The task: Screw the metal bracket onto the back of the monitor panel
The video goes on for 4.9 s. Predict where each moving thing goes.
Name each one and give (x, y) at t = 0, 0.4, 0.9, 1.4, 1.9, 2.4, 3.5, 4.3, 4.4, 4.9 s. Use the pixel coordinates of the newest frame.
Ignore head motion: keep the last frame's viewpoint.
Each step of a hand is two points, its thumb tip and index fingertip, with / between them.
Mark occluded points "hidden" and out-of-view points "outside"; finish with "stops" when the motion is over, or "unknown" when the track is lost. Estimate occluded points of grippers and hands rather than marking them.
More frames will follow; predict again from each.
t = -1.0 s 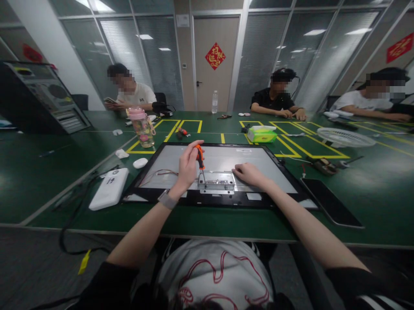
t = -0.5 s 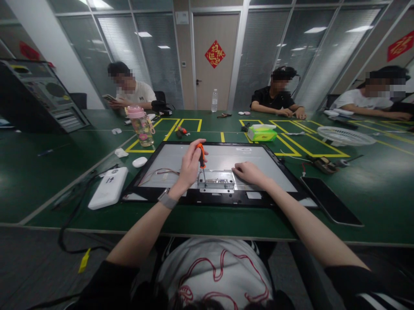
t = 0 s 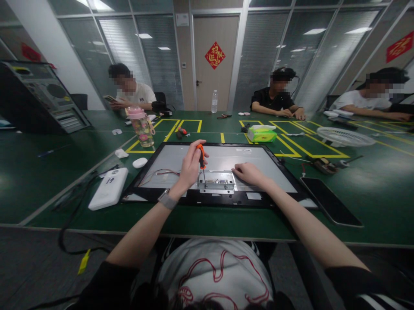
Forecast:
left hand: (199, 149)/(205, 143) (200, 150)/(205, 143) (202, 151)/(206, 143) (202, 152)/(205, 143) (205, 154)/(206, 143) (208, 158)/(208, 143) (207, 156)/(206, 143) (207, 155)/(207, 143) (206, 155)/(206, 143) (204, 153)/(206, 143)

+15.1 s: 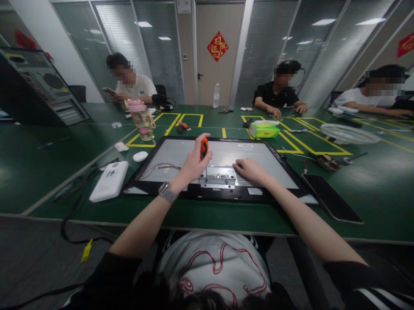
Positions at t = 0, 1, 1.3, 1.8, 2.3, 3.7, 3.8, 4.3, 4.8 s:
left hand: (211, 154)/(209, 135) (210, 154)/(208, 136) (210, 152)/(209, 136) (209, 151)/(208, 136) (210, 152)/(209, 136) (206, 146)/(206, 137) (206, 146)/(205, 139) (198, 143)/(203, 136) (196, 143)/(203, 136)

